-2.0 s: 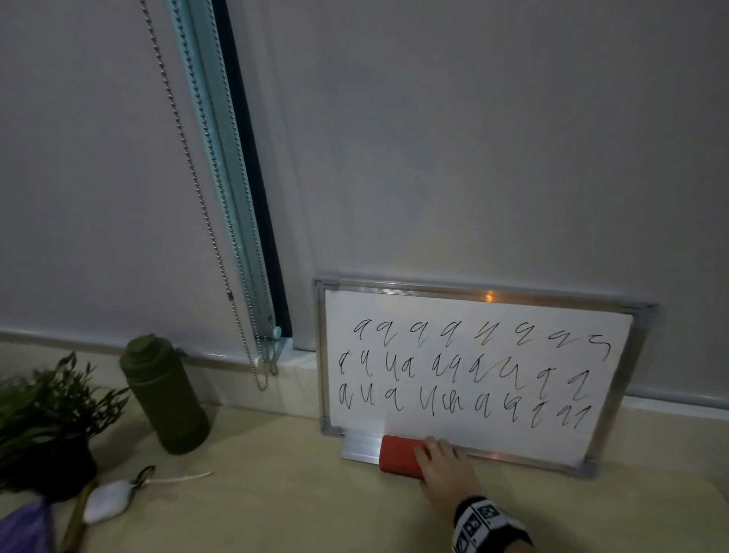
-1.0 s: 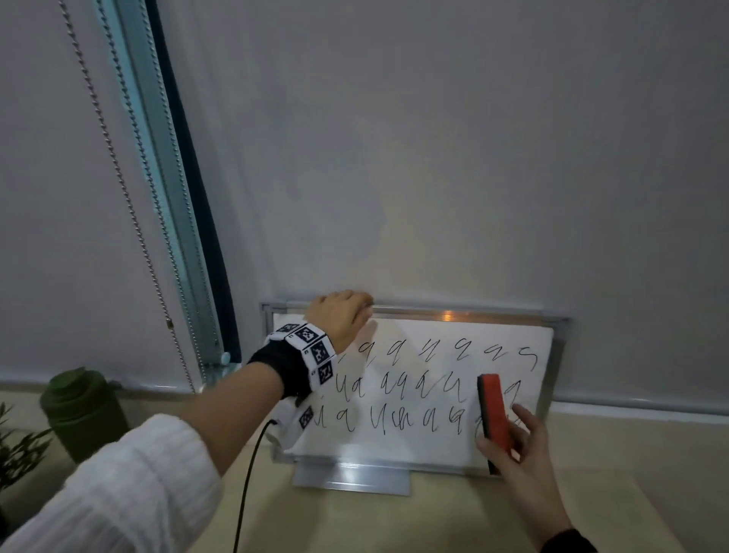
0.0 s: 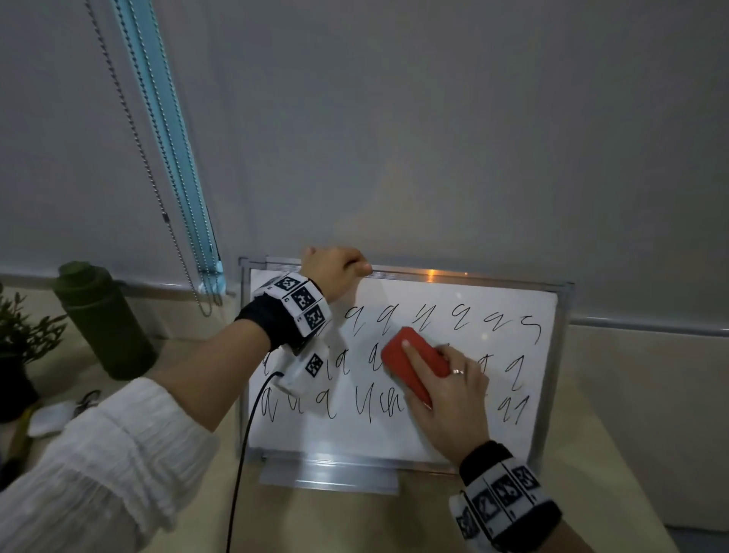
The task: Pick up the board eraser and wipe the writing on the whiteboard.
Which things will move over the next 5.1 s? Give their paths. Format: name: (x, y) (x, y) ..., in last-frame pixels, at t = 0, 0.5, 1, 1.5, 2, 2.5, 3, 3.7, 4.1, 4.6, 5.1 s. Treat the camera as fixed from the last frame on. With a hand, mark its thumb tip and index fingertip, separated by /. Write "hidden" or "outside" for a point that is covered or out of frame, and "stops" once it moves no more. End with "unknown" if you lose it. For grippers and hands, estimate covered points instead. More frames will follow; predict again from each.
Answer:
red board eraser: (418, 365) (430, 334) (394, 363) (398, 383) (413, 373) (436, 343) (428, 343) (398, 379) (399, 374) (385, 413) (390, 415)
left hand: (369, 260)/(366, 267) (371, 265)/(369, 273) (371, 267)/(371, 274) (370, 271)/(369, 279) (370, 273)/(368, 279) (373, 274)/(368, 273) stops
right hand: (408, 387)/(412, 340) (413, 356)/(414, 318) (397, 388)/(378, 354) (410, 407)/(381, 380) (423, 397)/(396, 369) (430, 369)/(422, 332) (423, 362)/(417, 327) (401, 398)/(381, 366) (396, 393)/(381, 360) (389, 426)/(363, 405) (395, 424)/(368, 407)

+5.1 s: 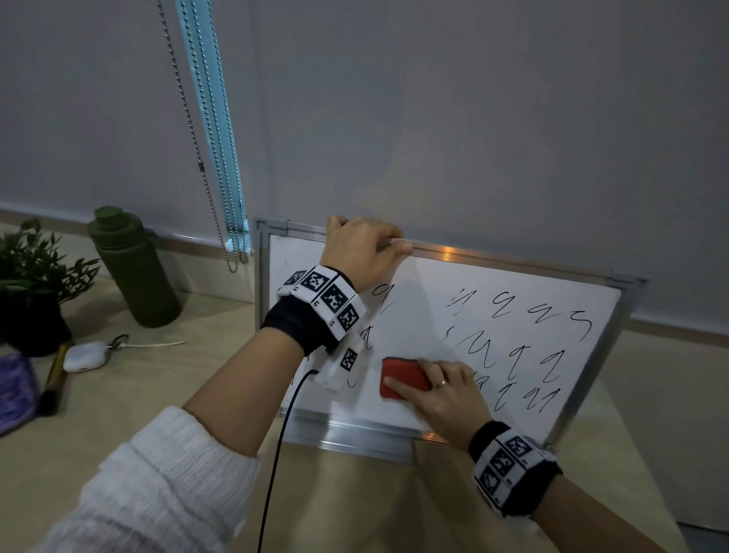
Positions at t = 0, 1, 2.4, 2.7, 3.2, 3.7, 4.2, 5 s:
red board eraser: (410, 380) (454, 326) (465, 315) (424, 386) (445, 360) (475, 361) (521, 343) (531, 344)
right hand: (413, 389)/(389, 370) (445, 344)/(436, 313) (452, 331)/(446, 300) (430, 397)/(412, 357) (438, 366)/(446, 328) (483, 366)/(467, 337) (523, 354)/(514, 317) (535, 353)/(536, 315)

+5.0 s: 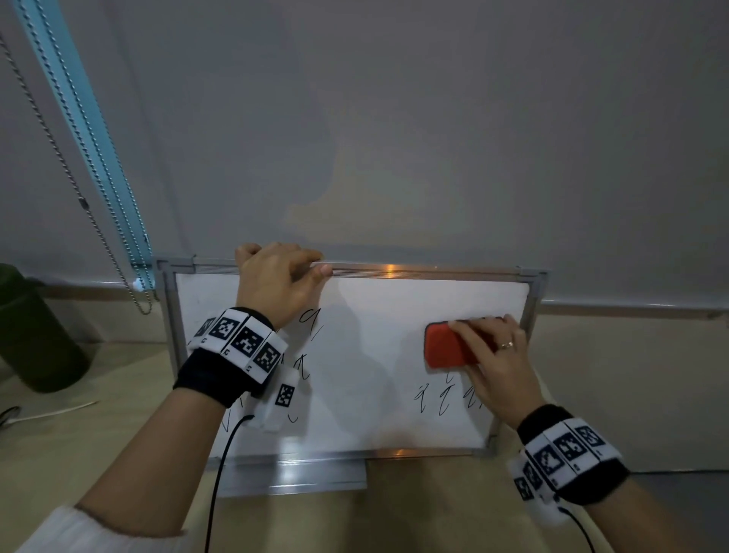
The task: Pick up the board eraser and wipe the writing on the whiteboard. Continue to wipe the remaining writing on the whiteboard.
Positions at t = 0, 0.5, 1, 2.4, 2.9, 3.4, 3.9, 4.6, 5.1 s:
red board eraser: (459, 344) (439, 370) (479, 359) (451, 398) (422, 387) (388, 386) (349, 362) (358, 326) (342, 330)
left hand: (332, 261)/(323, 260) (334, 263)/(325, 261) (336, 263)/(328, 262) (334, 259)/(324, 259) (331, 259)/(323, 261) (329, 259)/(321, 261) (320, 260)/(321, 260) (237, 253)/(232, 275) (236, 255)/(237, 268)
right hand: (464, 352)/(459, 316) (442, 390)/(440, 346) (464, 375)/(494, 338) (423, 416)/(463, 392) (398, 405)/(432, 380) (380, 408)/(400, 370) (359, 385)/(342, 340) (354, 346)/(360, 296) (342, 347)/(341, 294)

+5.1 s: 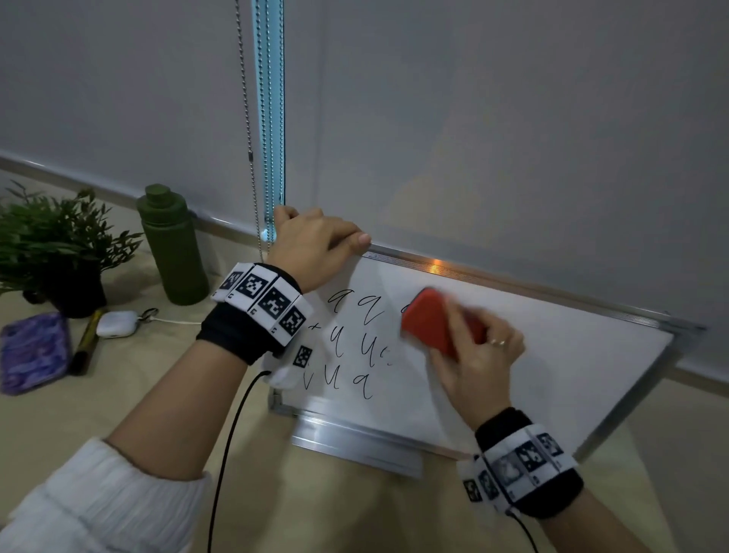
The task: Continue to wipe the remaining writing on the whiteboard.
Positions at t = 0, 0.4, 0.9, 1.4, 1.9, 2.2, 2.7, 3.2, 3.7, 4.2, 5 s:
red board eraser: (441, 326) (451, 307) (438, 317) (424, 335) (398, 364) (406, 346) (435, 329) (407, 301) (382, 316) (368, 301) (371, 303)
left hand: (368, 230)/(360, 242) (368, 231)/(364, 242) (371, 233)/(365, 241) (368, 228)/(364, 242) (366, 226)/(363, 242) (364, 229)/(362, 242) (367, 227)/(365, 241) (371, 229)/(368, 242) (372, 224)/(369, 236) (365, 219)/(363, 228) (367, 226)/(370, 228)
right hand: (434, 342)/(450, 291) (438, 324)/(465, 276) (424, 331)/(454, 285) (417, 352)/(435, 303) (404, 379)/(400, 335) (410, 367)/(405, 322) (429, 351)/(436, 307) (390, 319)/(410, 269) (376, 335)/(380, 285) (360, 317)/(365, 275) (357, 320)/(361, 287)

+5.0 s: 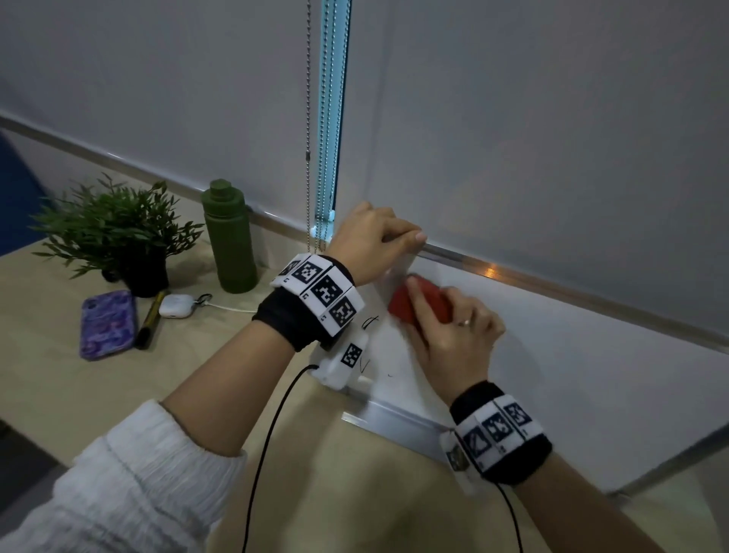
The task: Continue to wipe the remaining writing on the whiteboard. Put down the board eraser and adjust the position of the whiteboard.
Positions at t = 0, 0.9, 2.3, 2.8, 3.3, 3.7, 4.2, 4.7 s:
red board eraser: (420, 304) (377, 359) (389, 317) (387, 336) (432, 421) (429, 425) (482, 309) (482, 309)
small metal-framed whiteboard: (524, 367) (516, 352) (523, 358) (522, 356) (518, 358) (522, 356) (527, 358) (511, 354)
left hand: (424, 227)/(425, 229) (430, 216)/(430, 222) (437, 218)/(434, 226) (439, 217)/(436, 223) (436, 219)/(436, 223) (436, 217)/(436, 224) (440, 220)/(434, 226) (364, 231)/(371, 219)
right hand: (405, 320)/(412, 287) (384, 380)/(362, 350) (391, 337)/(378, 306) (386, 350)/(373, 320) (417, 466)/(409, 400) (412, 452)/(401, 417) (494, 385)/(510, 366) (717, 415)/(704, 410)

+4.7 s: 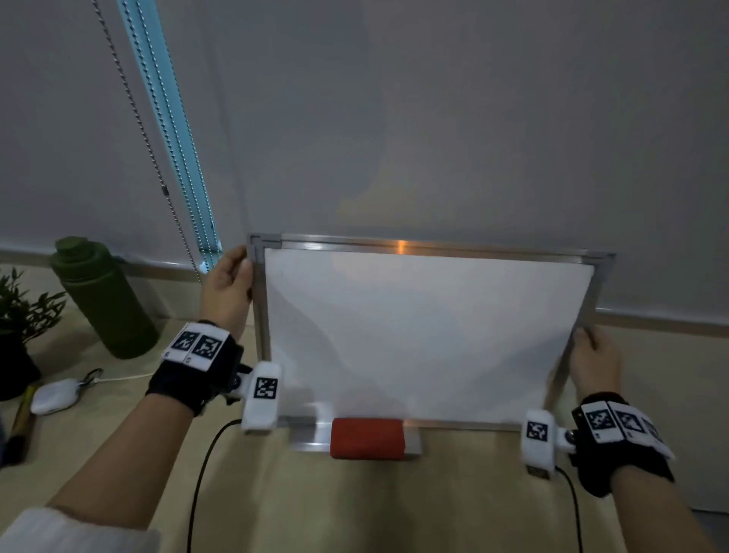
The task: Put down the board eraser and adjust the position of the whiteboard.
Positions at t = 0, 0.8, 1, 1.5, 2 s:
small metal-framed whiteboard: (419, 336) (414, 295) (411, 282) stops
left hand: (245, 258)/(252, 244) (262, 262)/(262, 242) (265, 250)/(262, 230) (272, 236)/(269, 221) (283, 319)/(275, 292)
right hand: (585, 333)/(577, 331) (558, 311)/(564, 299) (546, 296)/(552, 288) (531, 291)/(540, 289) (492, 346)/(505, 343)

